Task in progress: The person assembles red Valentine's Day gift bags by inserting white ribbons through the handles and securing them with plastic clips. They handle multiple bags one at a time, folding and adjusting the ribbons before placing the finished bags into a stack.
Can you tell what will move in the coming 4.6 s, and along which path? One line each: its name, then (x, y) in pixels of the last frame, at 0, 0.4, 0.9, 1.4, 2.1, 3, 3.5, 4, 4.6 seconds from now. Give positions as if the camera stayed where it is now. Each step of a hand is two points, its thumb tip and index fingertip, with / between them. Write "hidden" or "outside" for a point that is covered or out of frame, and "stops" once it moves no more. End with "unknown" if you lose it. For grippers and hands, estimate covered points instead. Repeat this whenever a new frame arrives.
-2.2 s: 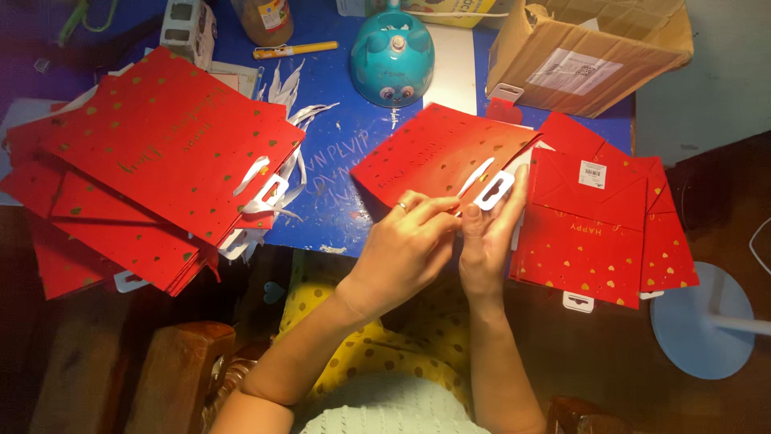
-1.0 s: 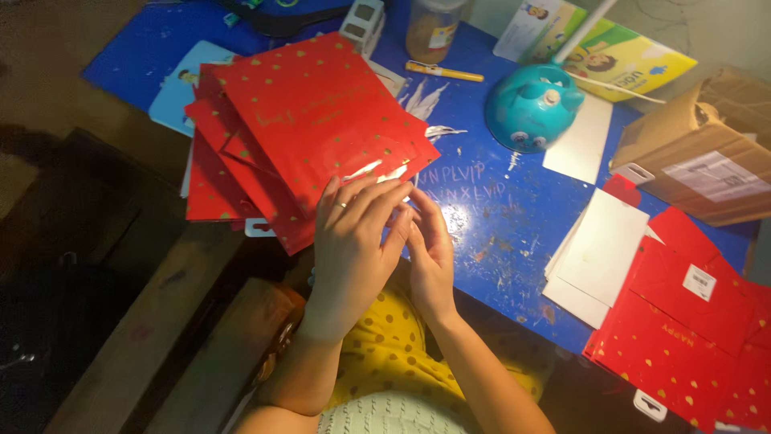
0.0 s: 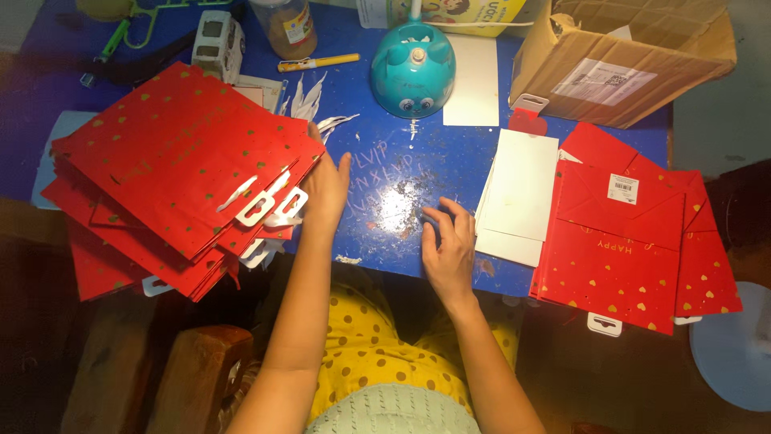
red Valentine's gift bag: (613, 245) (613, 245) (613, 245) (613, 245) (613, 245) (617, 242) (639, 237) (507, 198) (426, 198)
bunch of white ribbons: (306, 139) (358, 215) (357, 215) (349, 188) stops
white ribbon: hidden hidden hidden (449, 203) (606, 298) (600, 378) (549, 314) (511, 296) (472, 279)
left hand: (354, 145)/(309, 110) (428, 212)/(415, 176) (438, 182)/(435, 168) (456, 218)/(455, 210) (440, 191)/(452, 168) (562, 308)/(577, 276) (590, 261)/(597, 253) (507, 300)/(518, 285) (465, 249)/(459, 243)
right hand: (427, 226)/(427, 211) (431, 225)/(432, 208) (441, 224)/(443, 206) (461, 213)/(458, 203) (753, 370)/(736, 349) outside (617, 299)/(607, 285) (526, 272)/(518, 254) (491, 241)/(495, 226)

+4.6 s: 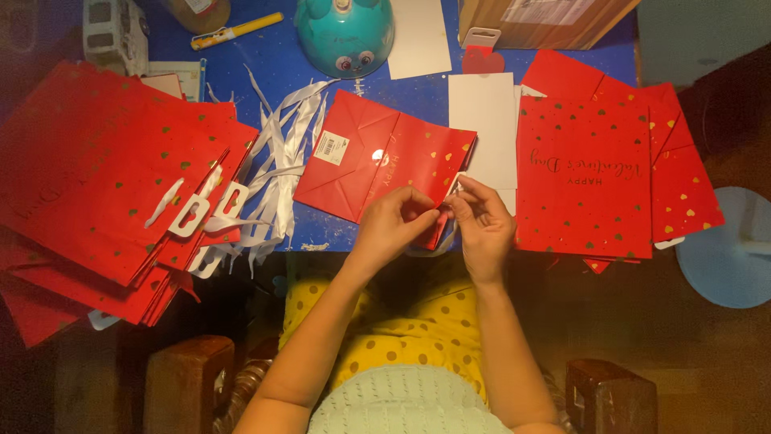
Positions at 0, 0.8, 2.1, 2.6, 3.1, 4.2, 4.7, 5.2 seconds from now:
white ribbon: (443, 245) (433, 245) (397, 250) (397, 250) (397, 250) (397, 250) (397, 250) (438, 229)
left hand: (433, 214)/(426, 208) (416, 212)/(415, 210) (373, 180)/(359, 135) (369, 171)/(363, 148) (375, 178)/(364, 153) (380, 180)/(373, 154) (380, 183)/(376, 161) (438, 205)/(431, 198)
right hand: (458, 201)/(460, 184) (436, 210)/(442, 208) (421, 208)/(422, 205) (383, 155)/(386, 154) (370, 147)/(384, 157) (354, 39)/(363, 53) (426, 89)/(434, 111) (455, 188)/(456, 189)

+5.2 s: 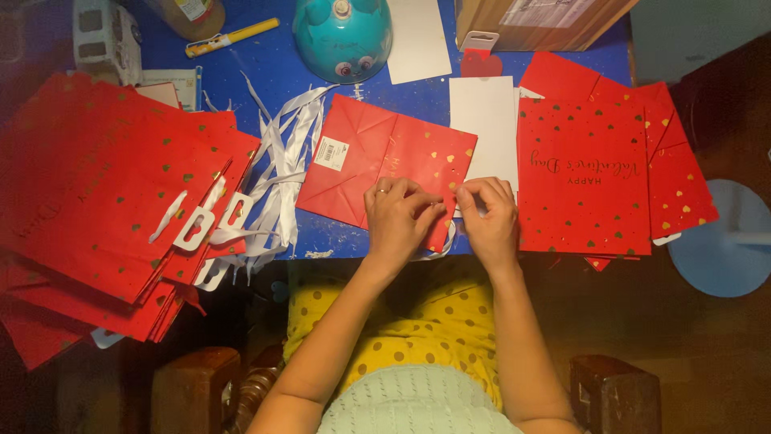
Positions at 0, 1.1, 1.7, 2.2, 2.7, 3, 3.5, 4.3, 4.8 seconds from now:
white ribbon: (448, 236) (411, 178) (456, 193) (443, 208) (443, 173) (434, 179) (440, 212) (449, 201) (450, 203)
left hand: (442, 209)/(434, 202) (355, 136)/(352, 146) (446, 171)/(430, 174) (439, 152)/(437, 146) (391, 133)/(392, 124) (399, 138)/(395, 136) (430, 161)/(430, 153) (438, 167)/(439, 167) (441, 169)/(444, 159)
right hand: (458, 192)/(459, 192) (437, 205)/(442, 201) (426, 200)/(442, 194) (452, 208)/(473, 179) (430, 207)/(435, 191) (427, 217)/(429, 201) (467, 203)/(483, 179) (467, 171)/(461, 157) (455, 172)/(466, 149)

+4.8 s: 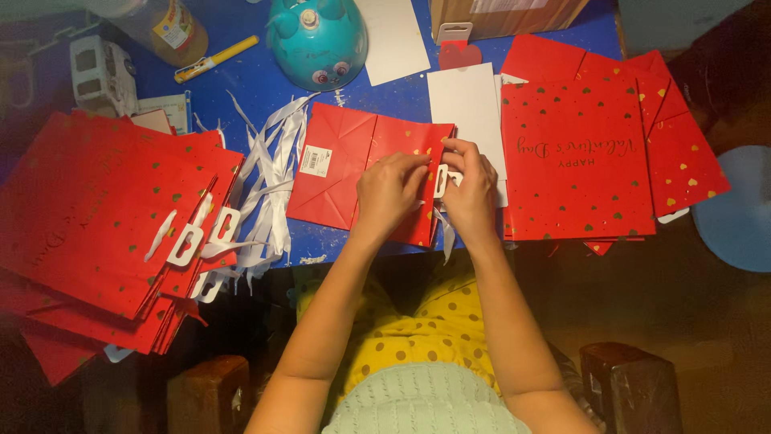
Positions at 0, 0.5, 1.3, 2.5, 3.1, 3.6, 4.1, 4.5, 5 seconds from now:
red Valentine's gift bag: (371, 174) (372, 176) (374, 177) (370, 177) (372, 172) (414, 119) (403, 138) stops
white ribbon: (419, 199) (404, 186) (414, 174) (447, 182) (415, 184) (437, 213) hidden hidden hidden
white ribbon: hidden hidden hidden hidden hidden hidden hidden (329, 175) (436, 227)
left hand: (425, 165)/(427, 155) (406, 149)/(424, 139) (405, 171)/(410, 148) (412, 206)/(404, 168) (410, 224)/(415, 181) (416, 248)/(430, 245) (310, 175)/(297, 152) (342, 185)/(326, 153) (432, 238)/(422, 215)
right hand: (441, 167)/(448, 142) (443, 159)/(454, 154) (478, 155)/(485, 156) (495, 177)/(501, 175) (425, 192)/(404, 192) (455, 202)/(446, 202) (470, 207)/(451, 198) (442, 220)/(426, 211) (448, 202)/(430, 196)

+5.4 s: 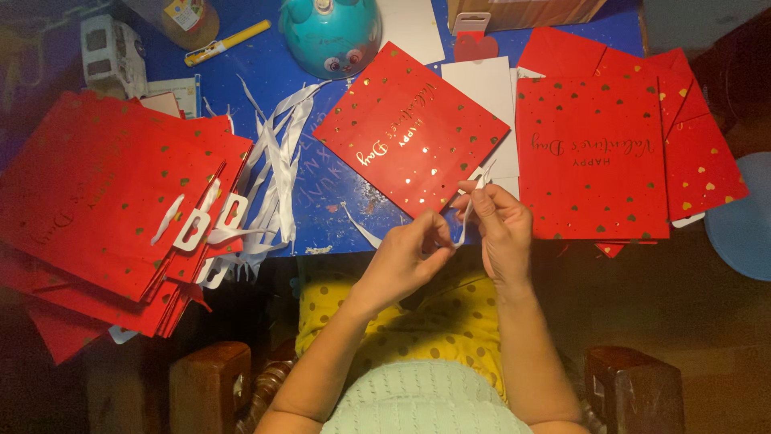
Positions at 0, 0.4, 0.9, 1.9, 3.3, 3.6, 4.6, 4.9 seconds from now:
red Valentine's gift bag: (412, 131) (411, 130) (414, 130) (409, 146) (407, 166) (402, 166) (392, 166) (391, 165)
white ribbon: (458, 239) (453, 234) (450, 241) (444, 245) (415, 176) (412, 177) (429, 193) (432, 195)
left hand: (450, 252)/(442, 239) (446, 221)/(436, 206) (440, 205)/(431, 170) (436, 208)/(439, 189) (353, 152)/(356, 149) (358, 148)/(362, 145) (437, 159)/(439, 153) (437, 161)/(437, 157)
right hand: (480, 193)/(464, 189) (509, 188)/(501, 179) (482, 191)/(480, 189) (452, 196)/(455, 193) (459, 200)/(491, 154) (460, 206)/(443, 194) (465, 159)/(462, 141) (461, 167)/(462, 142)

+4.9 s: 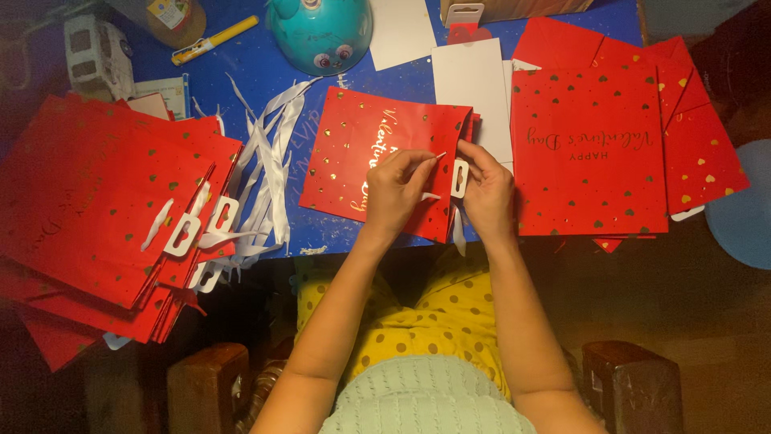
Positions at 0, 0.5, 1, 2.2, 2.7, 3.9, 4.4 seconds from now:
white ribbon: (426, 193) (432, 194) (413, 176) (465, 162) (455, 184) (423, 165) (446, 187)
left hand: (431, 158)/(431, 154) (445, 153)/(442, 150) (415, 130)/(434, 126) (463, 194)/(447, 143) (434, 185)/(430, 156) (413, 203)/(419, 173) (438, 221)/(445, 205)
right hand: (456, 164)/(457, 138) (452, 165)/(453, 144) (474, 142)/(468, 150) (542, 143)/(531, 140) (493, 170)/(477, 177) (496, 185)/(510, 149) (474, 189)/(470, 160)

